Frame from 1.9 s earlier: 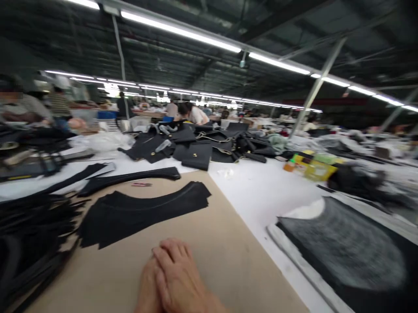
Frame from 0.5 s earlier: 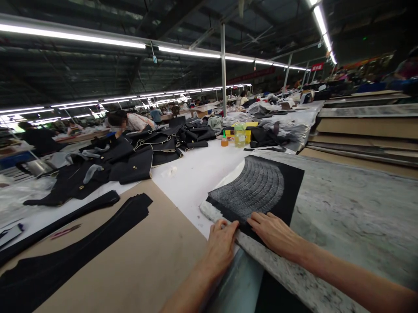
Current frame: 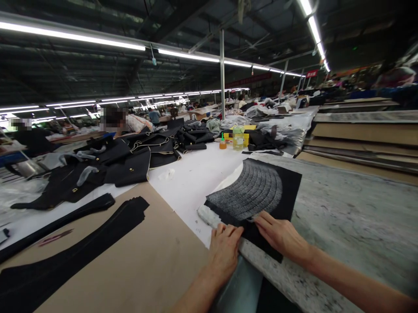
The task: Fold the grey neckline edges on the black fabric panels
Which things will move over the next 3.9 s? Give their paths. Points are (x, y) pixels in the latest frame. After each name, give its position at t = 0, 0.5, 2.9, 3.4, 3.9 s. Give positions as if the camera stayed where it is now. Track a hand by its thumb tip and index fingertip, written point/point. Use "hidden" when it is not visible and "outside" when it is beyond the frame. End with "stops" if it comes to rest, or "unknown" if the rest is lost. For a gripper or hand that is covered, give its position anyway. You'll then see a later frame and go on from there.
black fabric panel with grey curved edge: (282, 209) (322, 190) hidden hidden outside
left hand: (237, 240)/(246, 228) (251, 236)/(254, 234) (288, 181)/(282, 178) unknown
right hand: (260, 225)/(256, 228) (358, 169)/(360, 169) unknown

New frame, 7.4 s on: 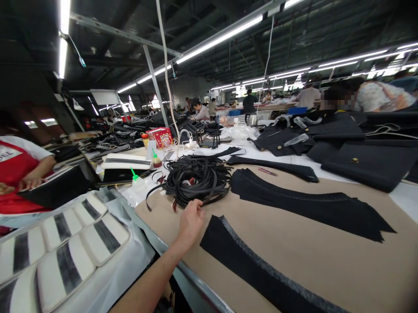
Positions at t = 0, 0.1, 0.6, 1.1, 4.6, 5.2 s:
black fabric panel with grey curved edge: (261, 278) (261, 278) (261, 278) (261, 278) (298, 310) (291, 305)
narrow black strip: hidden hidden hidden (196, 174) hidden outside
left hand: (202, 212)/(203, 206) (203, 199)/(205, 194) (207, 187)/(209, 189) (203, 170)/(204, 173) outside outside

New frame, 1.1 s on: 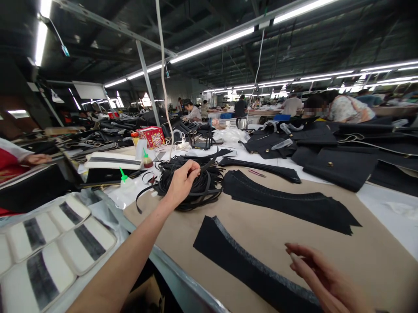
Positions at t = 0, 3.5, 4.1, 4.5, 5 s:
black fabric panel with grey curved edge: (248, 271) (285, 301) (279, 296) stops
narrow black strip: (192, 175) hidden outside outside (282, 283)
left hand: (199, 171)/(200, 174) outside/(298, 305) outside (284, 309)/outside (267, 270)/(268, 272)

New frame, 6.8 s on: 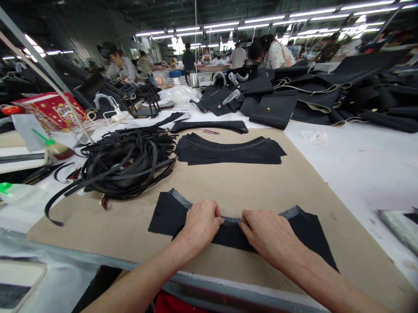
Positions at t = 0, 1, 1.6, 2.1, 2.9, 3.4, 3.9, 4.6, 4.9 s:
narrow black strip: (231, 224) (238, 225) (239, 226) (238, 225) (240, 227) (245, 227) (241, 227) stops
left hand: (221, 221)/(219, 222) (231, 240)/(248, 232) (227, 243)/(254, 228) (238, 240)/(258, 230) (254, 247)/(274, 226) (260, 248)/(285, 233) (258, 247)/(277, 224) (259, 248)/(279, 225) (261, 247)/(280, 226)
right hand: (246, 221)/(248, 231) (253, 224)/(259, 221) (281, 223)/(284, 229) (276, 222)/(287, 222) (310, 218)/(307, 217) (311, 213)/(311, 216) (310, 215)/(312, 220) (304, 215)/(307, 217) (309, 215)/(306, 214)

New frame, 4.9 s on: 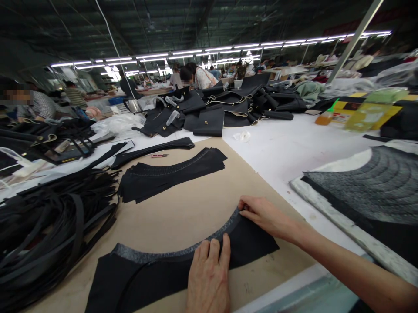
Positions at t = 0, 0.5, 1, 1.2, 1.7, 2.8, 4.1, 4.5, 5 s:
narrow black strip: (193, 257) (194, 255) (191, 255) (178, 266) (173, 272) (173, 270) (152, 275) (151, 276) (150, 281)
left hand: (216, 268)/(226, 235) (217, 265)/(227, 235) (218, 271)/(218, 246) (180, 275)/(191, 258) (120, 285)/(131, 280) (132, 269)/(133, 260) (113, 260)/(114, 252) (111, 261)/(106, 249) (99, 273)/(110, 264)
right hand: (244, 212)/(242, 212) (243, 209)/(240, 207) (238, 211)/(242, 214) (216, 238)/(212, 233) (203, 276)/(179, 269) (196, 275)/(172, 273) (153, 288)/(140, 276) (162, 288)/(139, 275) (159, 293)/(137, 279)

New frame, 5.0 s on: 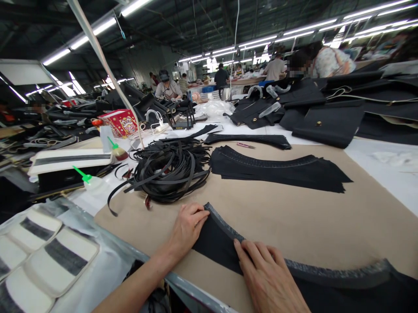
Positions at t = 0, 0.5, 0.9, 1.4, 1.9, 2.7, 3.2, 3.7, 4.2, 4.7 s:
left hand: (207, 215)/(212, 215) (206, 213)/(213, 207) (207, 215)/(216, 211) (206, 214)/(214, 211) (206, 215)/(211, 215) (199, 210)/(209, 216) (194, 208)/(208, 215) (194, 206)/(207, 211) (191, 203)/(202, 206) (199, 216)/(211, 216)
right hand: (251, 270)/(235, 242) (241, 246)/(231, 233) (220, 224)/(220, 216) (220, 220)/(217, 212) (218, 223)/(214, 220) (221, 229)/(210, 222) stops

